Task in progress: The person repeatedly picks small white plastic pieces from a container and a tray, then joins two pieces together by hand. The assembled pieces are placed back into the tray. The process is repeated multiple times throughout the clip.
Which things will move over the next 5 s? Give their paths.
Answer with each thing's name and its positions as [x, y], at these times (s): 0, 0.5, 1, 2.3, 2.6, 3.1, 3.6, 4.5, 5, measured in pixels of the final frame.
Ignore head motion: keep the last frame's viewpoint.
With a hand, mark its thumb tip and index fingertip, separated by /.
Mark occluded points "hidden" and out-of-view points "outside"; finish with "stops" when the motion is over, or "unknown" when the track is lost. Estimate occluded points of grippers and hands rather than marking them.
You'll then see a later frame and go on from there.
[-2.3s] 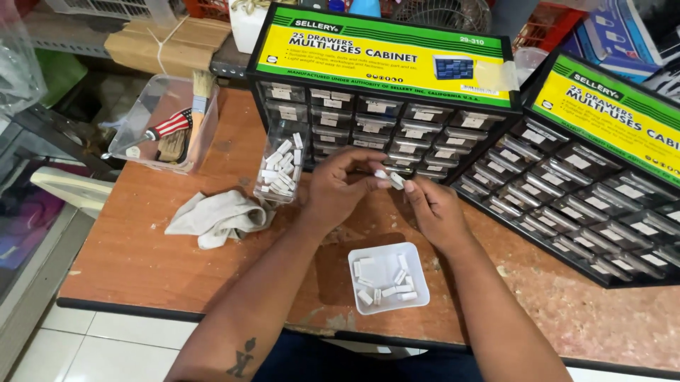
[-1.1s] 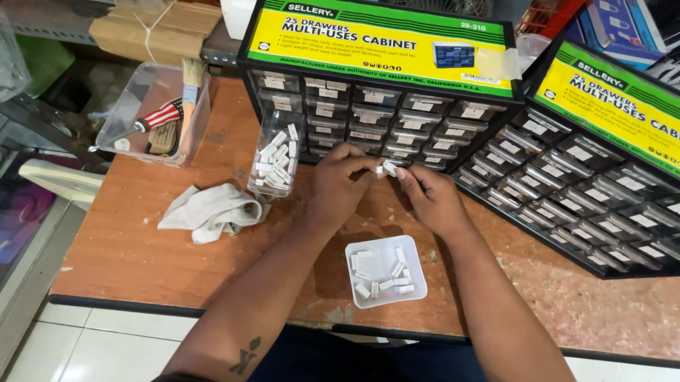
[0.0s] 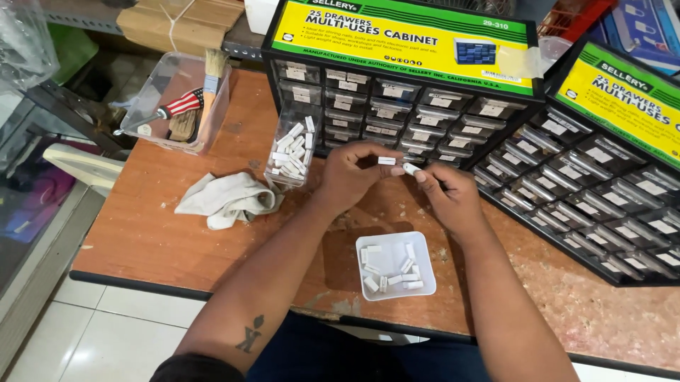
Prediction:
white toothbrush-like tool with black grip: [416, 173] [411, 178] [412, 177] [409, 192] [409, 194] [421, 192] [413, 193] [416, 190] [409, 190]
small white rectangular piece: [387, 160] [394, 176] [402, 181] hidden hidden [394, 187] hidden hidden hidden
left hand: [406, 174]/[401, 158] [409, 188]/[403, 176] [414, 190]/[403, 181] [397, 192]/[408, 181] [391, 195]/[407, 186] [394, 191]/[407, 184] [391, 193]/[405, 187] [388, 182]/[402, 176] [393, 190]/[407, 186]
right hand: [416, 171]/[419, 190] [412, 175]/[415, 191] [415, 174]/[419, 191] [400, 194]/[415, 205] [401, 199]/[415, 209] [406, 198]/[424, 211] [398, 204]/[417, 209] [417, 194]/[417, 190] [403, 195]/[410, 190]

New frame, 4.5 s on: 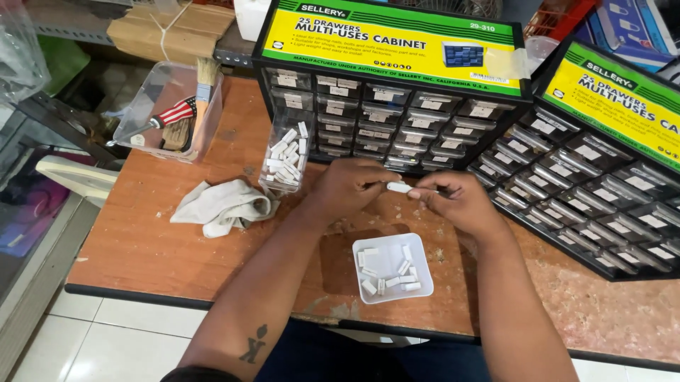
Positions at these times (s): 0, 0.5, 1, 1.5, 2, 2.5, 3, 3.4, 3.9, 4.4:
right hand: [412, 194]/[412, 191] [398, 196]/[405, 191] [397, 194]/[404, 193] [393, 198]/[402, 197] [405, 193]/[414, 191] [395, 200]/[407, 204] [405, 195]/[417, 202] [398, 200]/[409, 205] [406, 196]/[415, 203] [399, 197]/[408, 205]

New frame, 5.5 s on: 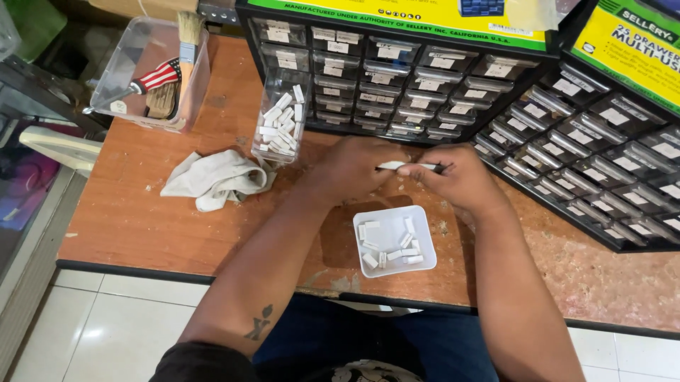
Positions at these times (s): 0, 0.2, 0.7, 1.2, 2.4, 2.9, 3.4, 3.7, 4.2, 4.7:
white toothbrush-like tool with black grip: [408, 167] [414, 156] [407, 169] [414, 159] [413, 154] [405, 156] [407, 156] [405, 152] [410, 155] [410, 164]
small white rectangular piece: hidden [383, 146] [385, 160] [388, 175] hidden hidden hidden hidden hidden hidden
small white rectangular piece: [372, 224] [372, 224] [372, 224] [372, 224] [372, 224] hidden hidden hidden [370, 151] [379, 159]
left hand: [393, 169]/[405, 160] [388, 155]/[396, 146] [396, 178]/[406, 168] [381, 161]/[390, 143] [365, 188]/[365, 185] [366, 237]/[367, 232] [398, 218]/[398, 211] [386, 158]/[379, 132] [378, 156]/[374, 142] [383, 165]/[387, 152]
right hand: [402, 172]/[417, 182] [404, 166]/[417, 175] [399, 177]/[413, 183] [406, 165]/[416, 173] [408, 159]/[411, 165] [403, 163]/[411, 169] [402, 162]/[414, 171] [402, 160]/[411, 168] [402, 157]/[409, 168] [408, 163]/[415, 176]

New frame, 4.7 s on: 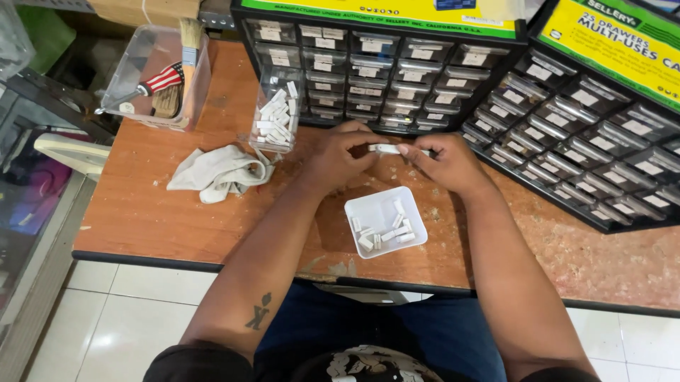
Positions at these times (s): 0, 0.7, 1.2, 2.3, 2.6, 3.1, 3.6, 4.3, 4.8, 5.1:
right hand: [400, 150]/[409, 162] [392, 158]/[403, 162] [403, 160]/[416, 165] [391, 161]/[406, 167] [404, 146]/[416, 158] [399, 144]/[404, 161] [392, 159]/[403, 169] [394, 160]/[407, 167] [399, 154]/[408, 164] [396, 151]/[407, 165]

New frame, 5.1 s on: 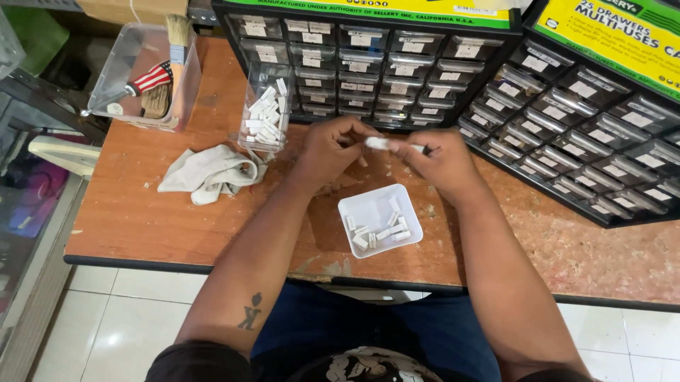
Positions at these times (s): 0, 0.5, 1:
white toothbrush-like tool with black grip: [395, 146] [396, 136] [384, 130]
left hand: [370, 144]/[376, 135] [370, 141]/[369, 131] [367, 133]/[357, 124]

